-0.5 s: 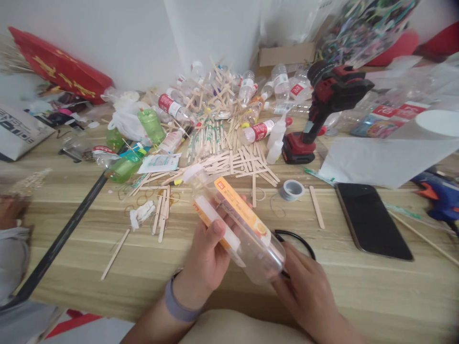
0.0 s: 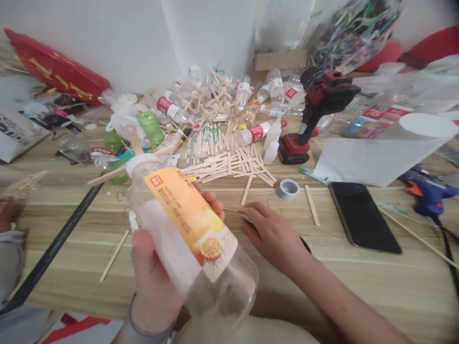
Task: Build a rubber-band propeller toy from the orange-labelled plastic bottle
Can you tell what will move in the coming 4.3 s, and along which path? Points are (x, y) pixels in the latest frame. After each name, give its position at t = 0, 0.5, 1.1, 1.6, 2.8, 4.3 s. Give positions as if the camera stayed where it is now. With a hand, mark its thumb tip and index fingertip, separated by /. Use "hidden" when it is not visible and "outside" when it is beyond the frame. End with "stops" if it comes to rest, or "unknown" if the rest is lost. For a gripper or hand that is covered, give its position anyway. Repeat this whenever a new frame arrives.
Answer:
orange-labelled plastic bottle with stick propeller: (192, 239) (199, 221) (215, 222) (216, 220) (220, 221) hidden
left hand: (134, 230)/(183, 182) (178, 207)/(194, 188) (201, 219)/(204, 192) (203, 218)/(206, 192) (208, 217)/(211, 194) unknown
right hand: (241, 222)/(238, 215) (249, 252)/(247, 254) (253, 244)/(252, 263) (255, 244)/(256, 258) (252, 246)/(256, 260) (224, 246)/(217, 238)

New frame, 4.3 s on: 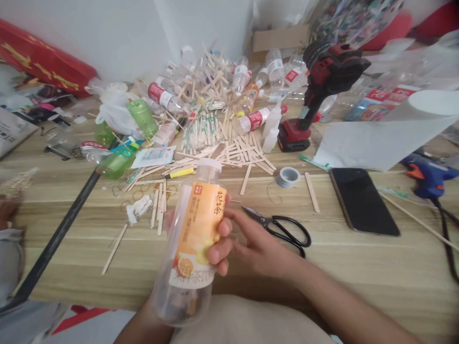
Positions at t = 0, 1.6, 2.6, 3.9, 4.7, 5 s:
orange-labelled plastic bottle with stick propeller: hidden (198, 211) (220, 215) (228, 232) (226, 235) (222, 231)
right hand: (224, 236)/(217, 229) (251, 224)/(247, 221) unknown

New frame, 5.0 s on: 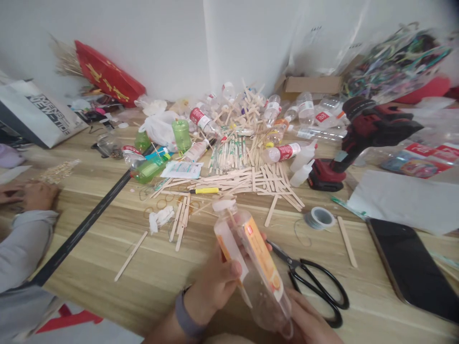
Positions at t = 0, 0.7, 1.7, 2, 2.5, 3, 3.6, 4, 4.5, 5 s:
orange-labelled plastic bottle with stick propeller: (251, 266) (250, 251) (242, 241) (244, 243) (244, 244) (237, 237) (232, 233) (259, 263) (268, 279) (263, 272)
white plastic ring: (287, 328) hidden (289, 308) (288, 308) hidden hidden hidden (293, 266) (295, 270) (290, 272)
left hand: (239, 267)/(250, 228) (251, 258)/(260, 232) (234, 227)/(247, 227) (238, 231)/(249, 228) (237, 230)/(248, 229) (226, 223)/(244, 225) (227, 223)/(238, 223) (266, 266)/(268, 251) (276, 275)/(282, 268) (265, 258)/(283, 275)

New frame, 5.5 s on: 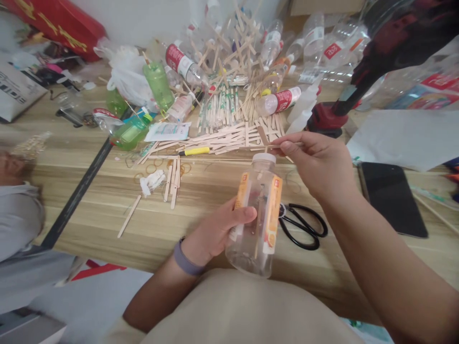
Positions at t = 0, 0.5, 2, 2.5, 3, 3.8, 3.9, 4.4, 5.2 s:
orange-labelled plastic bottle with stick propeller: (256, 216) (257, 215) (266, 205) (263, 204) (253, 241) (242, 181) (242, 181) (229, 170) (235, 174)
left hand: (263, 209)/(271, 210) (266, 208)/(274, 206) (229, 201)/(234, 181) (258, 264)/(278, 263) (236, 302)/(267, 301) (218, 211)/(223, 221) (224, 211)/(226, 226) (229, 201)/(229, 213) (237, 200)/(238, 209)
right hand: (279, 143)/(272, 143) (283, 141)/(275, 142) (264, 154)/(273, 159) unknown

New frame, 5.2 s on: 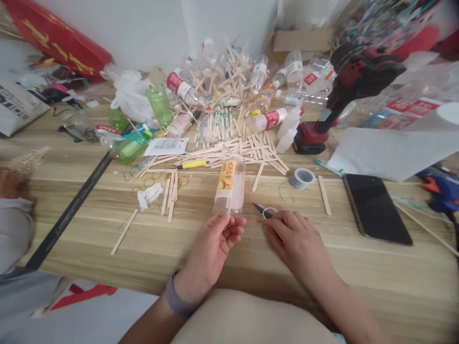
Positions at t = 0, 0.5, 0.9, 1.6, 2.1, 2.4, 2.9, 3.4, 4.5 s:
white plastic ring: (270, 214) (257, 218) stops
yellow rubber band: hidden (245, 225) (258, 217) (287, 199) (271, 231) (261, 250) hidden hidden (234, 220)
left hand: (232, 211)/(233, 221) (238, 206)/(238, 216) (246, 209)/(245, 217) (237, 208)/(233, 217) (242, 209)/(238, 217) (241, 209)/(237, 216) (240, 212)/(241, 223) (241, 211)/(243, 223) (231, 226)/(236, 233)
right hand: (269, 226)/(265, 227) (259, 222)/(254, 225) (253, 218)/(252, 223) (283, 206)/(287, 217) (257, 221)/(261, 224) (260, 240)/(255, 247) (245, 223)/(241, 232) (237, 215)/(239, 222) (234, 214)/(237, 219)

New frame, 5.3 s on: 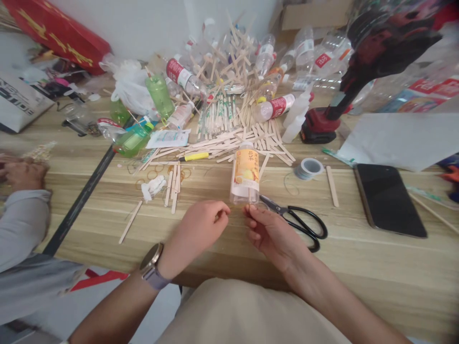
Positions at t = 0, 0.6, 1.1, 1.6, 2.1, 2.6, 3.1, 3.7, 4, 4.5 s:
orange-labelled plastic bottle with stick propeller: (245, 175) (243, 177) (242, 177) (237, 173) (226, 176) (228, 173) (230, 176) (228, 174) (230, 174) (241, 174)
yellow rubber band: (238, 207) hidden hidden (236, 220) (235, 209) hidden hidden hidden hidden (233, 209)
left hand: (221, 213)/(233, 217) (246, 205)/(244, 216) (249, 209)/(243, 214) (248, 207)/(242, 213) (240, 206)/(235, 210) (236, 206)/(231, 214) (241, 210)/(239, 216) (242, 212)/(239, 220) (244, 211)/(240, 225) (222, 217)/(226, 221)
right hand: (244, 207)/(249, 210) (240, 209)/(243, 216) (239, 210)/(240, 214) (238, 213)/(236, 216) (274, 220)/(282, 232) (250, 251)/(242, 223) unknown

